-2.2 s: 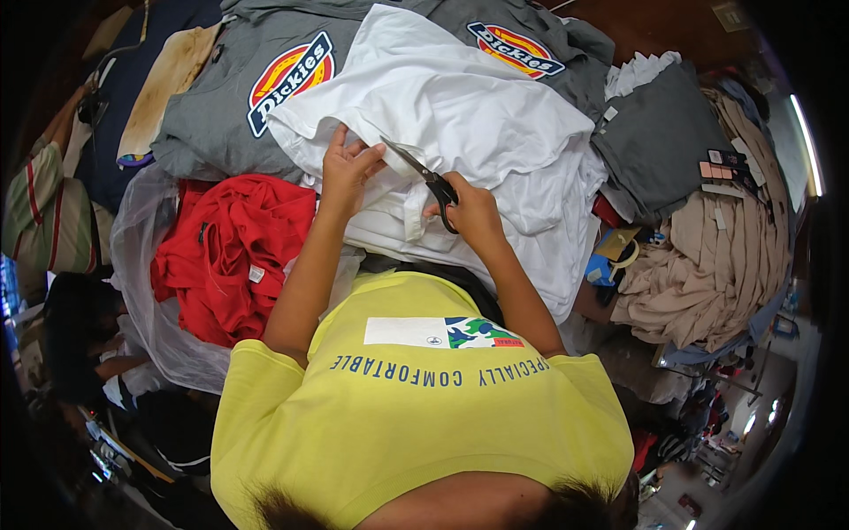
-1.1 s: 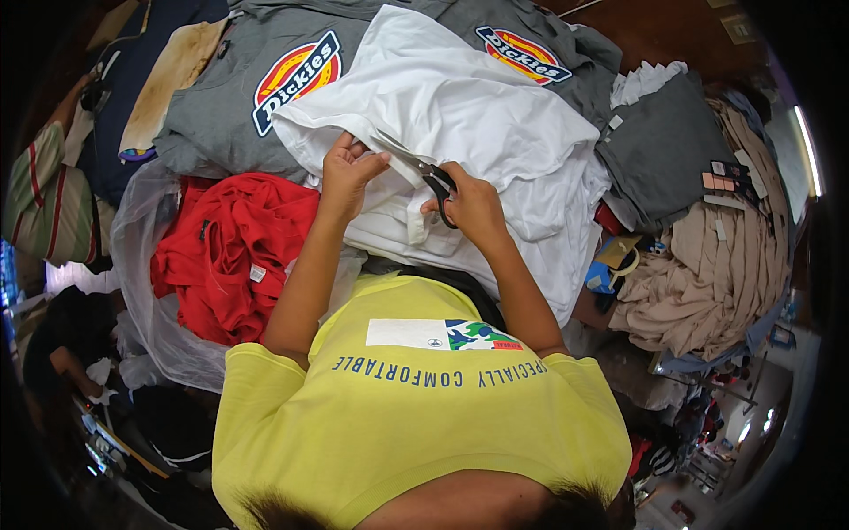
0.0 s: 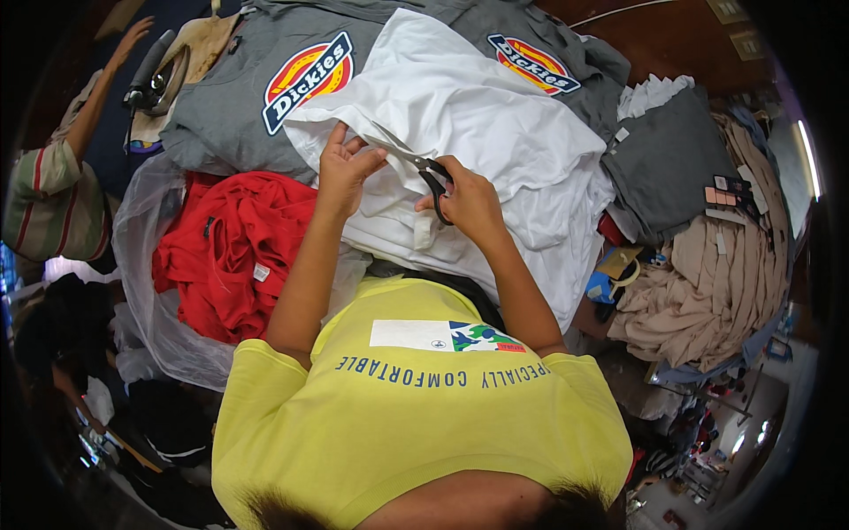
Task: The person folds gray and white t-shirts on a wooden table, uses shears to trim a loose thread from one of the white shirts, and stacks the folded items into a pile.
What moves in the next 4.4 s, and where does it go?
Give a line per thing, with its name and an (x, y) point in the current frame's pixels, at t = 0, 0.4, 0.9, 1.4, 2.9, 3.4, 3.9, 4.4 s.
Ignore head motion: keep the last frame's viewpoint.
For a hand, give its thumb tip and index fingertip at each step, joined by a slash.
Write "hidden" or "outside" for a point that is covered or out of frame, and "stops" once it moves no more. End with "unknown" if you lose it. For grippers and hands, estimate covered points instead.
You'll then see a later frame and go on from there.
black-handled shears: (419, 163) (420, 165) (421, 170) (415, 160) (396, 151) (397, 156) (396, 149) (389, 143)
left hand: (383, 150)/(362, 114) (375, 144)/(351, 110) (370, 140)/(353, 111) (368, 141)/(350, 111) (350, 138)/(335, 108) (340, 133)/(324, 107) (343, 133)/(327, 106) (344, 133)/(331, 108)
right hand: (420, 202)/(442, 171) (418, 205)/(442, 174) (425, 203)/(436, 179) (418, 197)/(434, 168) (395, 194)/(417, 158) (397, 194)/(418, 164) (407, 182)/(414, 157) (397, 177)/(408, 148)

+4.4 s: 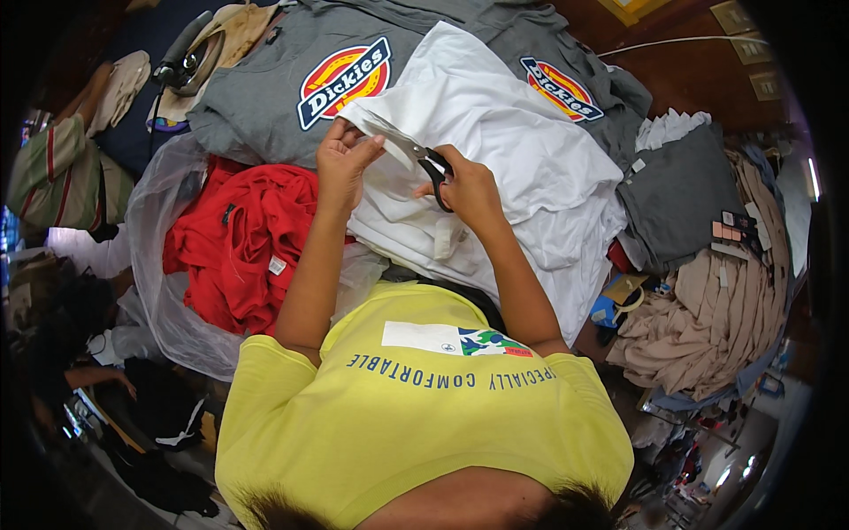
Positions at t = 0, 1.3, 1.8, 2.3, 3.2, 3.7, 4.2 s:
black-handled shears: (421, 152) (424, 152) (425, 148) (423, 149) (417, 147) (463, 258) (475, 245)
white sleeveless Dickies shirt: (475, 119) (479, 120) (478, 118) (479, 117) (477, 118) (465, 144) (488, 160)
left hand: (380, 138)/(369, 111) (376, 141)/(363, 111) (381, 140)/(364, 107) (376, 137)/(366, 113) (384, 145)/(374, 118) (316, 132)/(307, 110) (315, 136)/(338, 110)
right hand: (425, 186)/(439, 159) (421, 199)/(439, 152) (421, 191)/(436, 148) (421, 189)/(437, 147) (414, 184)/(433, 147) (462, 276)/(479, 244) (477, 248)/(482, 233)

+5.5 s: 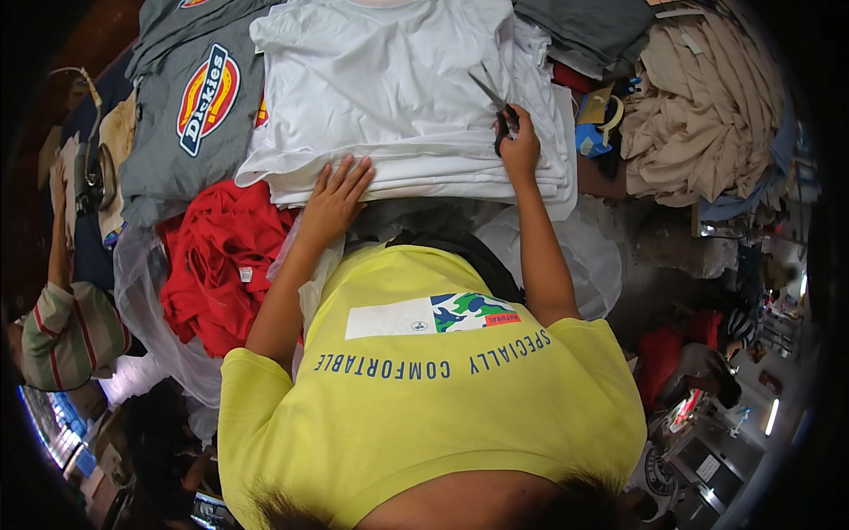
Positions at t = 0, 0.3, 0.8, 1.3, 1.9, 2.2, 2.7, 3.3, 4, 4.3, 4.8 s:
black-handled shears: (501, 106) (503, 117) (486, 129) (561, 122) (576, 153) stops
white sleeveless Dickies shirt: (385, 82) (381, 81) (379, 81) (390, 79) (402, 81) (405, 81) (410, 79) (410, 100) (419, 96) (406, 93) (418, 98)
left hand: (364, 204)/(372, 169) (320, 179)/(314, 161) (289, 173)/(293, 146) (356, 155)/(350, 139) (410, 127)/(399, 134) (409, 127)/(401, 133) (410, 130)/(402, 131) (381, 184)/(388, 159) (389, 191)/(391, 187) (381, 184)/(382, 180) (413, 177)/(418, 165)
right hand: (498, 120)/(513, 106) (491, 136)/(509, 114) (482, 151)/(489, 129) (543, 137)/(561, 110) (576, 163)/(582, 151) (535, 158)/(541, 148) (525, 140)/(529, 141) (508, 175)/(510, 168) (435, 164)/(431, 149) (470, 198)/(474, 195) (401, 104)/(403, 89)

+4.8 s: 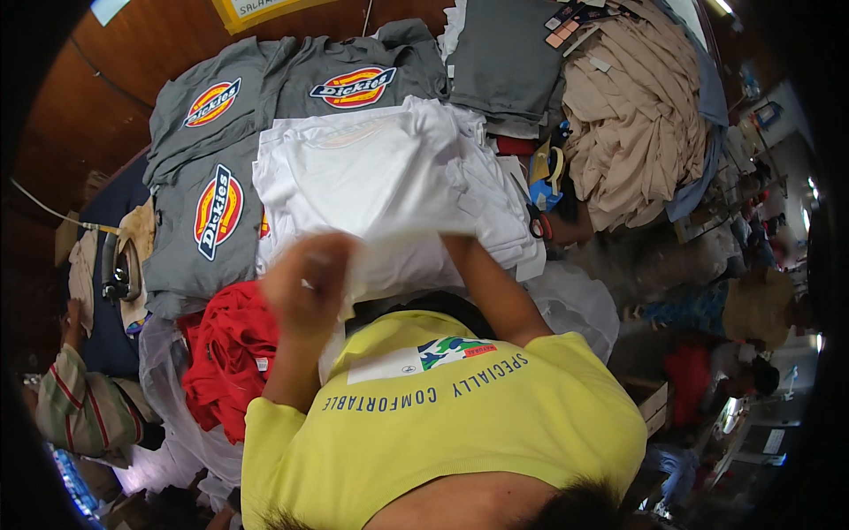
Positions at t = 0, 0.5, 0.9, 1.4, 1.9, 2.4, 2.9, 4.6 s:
white sleeveless Dickies shirt: (371, 199) (367, 220) (385, 208) (352, 286) (348, 202) (317, 232) (297, 228) (340, 209)
left hand: (369, 255)/(368, 245) (358, 187)/(353, 168) (313, 119)/(306, 99) (357, 267)/(359, 249) (178, 133)/(198, 120) (264, 241)/(261, 222) (268, 228)/(259, 220) (228, 84)/outside
right hand: (366, 207)/(366, 194) (403, 187)/(406, 178) (434, 206)/(438, 201) (419, 253)/(423, 244) (587, 146)/(568, 128) (519, 415)/(511, 420) (533, 237)/(531, 239) (443, 54)/outside

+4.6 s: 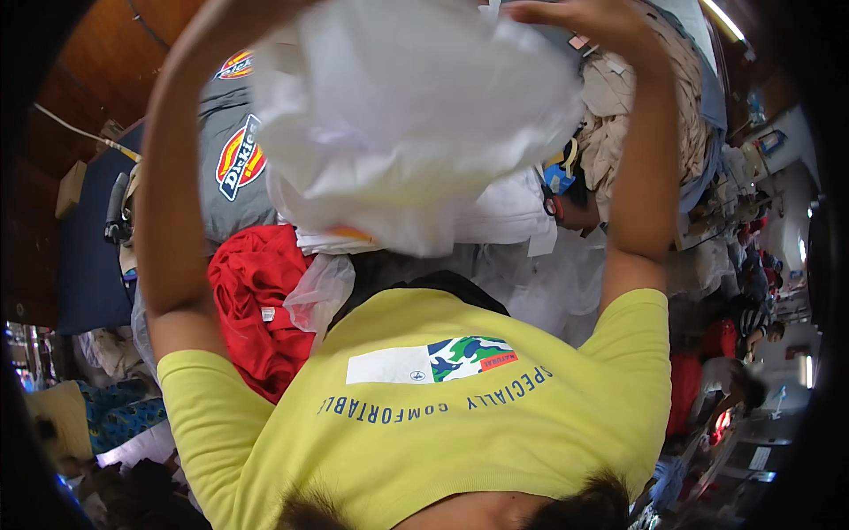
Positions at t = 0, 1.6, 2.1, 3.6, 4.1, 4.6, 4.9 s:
white sleeveless Dickies shirt: (405, 119) (463, 103) (422, 136) (428, 140) (392, 167) (382, 72) (385, 146)
left hand: outside (158, 6)/(161, 20) (213, 92)/(230, 88) (119, 15)/(125, 6) (117, 12)/(123, 4) (123, 135)/(127, 125) (258, 242)/(251, 237)

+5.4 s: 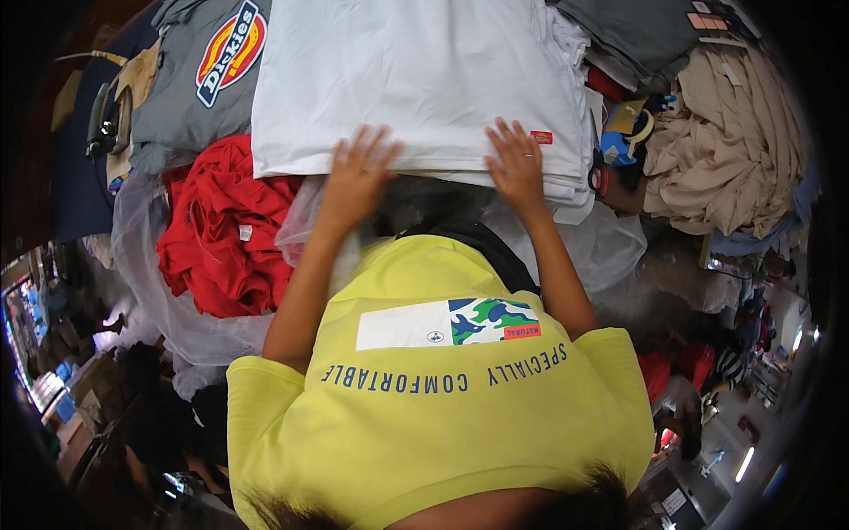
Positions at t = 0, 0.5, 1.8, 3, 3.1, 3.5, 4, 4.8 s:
white sleeveless Dickies shirt: (411, 73) (412, 83) (429, 120) (429, 133) (432, 141) (422, 157) (405, 201) (453, 223)
left hand: (369, 170)/(380, 141) (308, 190)/(289, 163) (292, 269)/(298, 260) (308, 135)/(300, 130) (304, 164)/(302, 163) (358, 77)/(363, 75) (373, 270)/(442, 250) (210, 239)/(247, 205)
right hand: (493, 158)/(496, 131) (533, 182)/(545, 155) (536, 261)/(539, 263) (531, 148)/(531, 146) (533, 184)/(535, 187) (497, 111)/(498, 124) (427, 175)/(437, 151) (661, 283)/(642, 237)

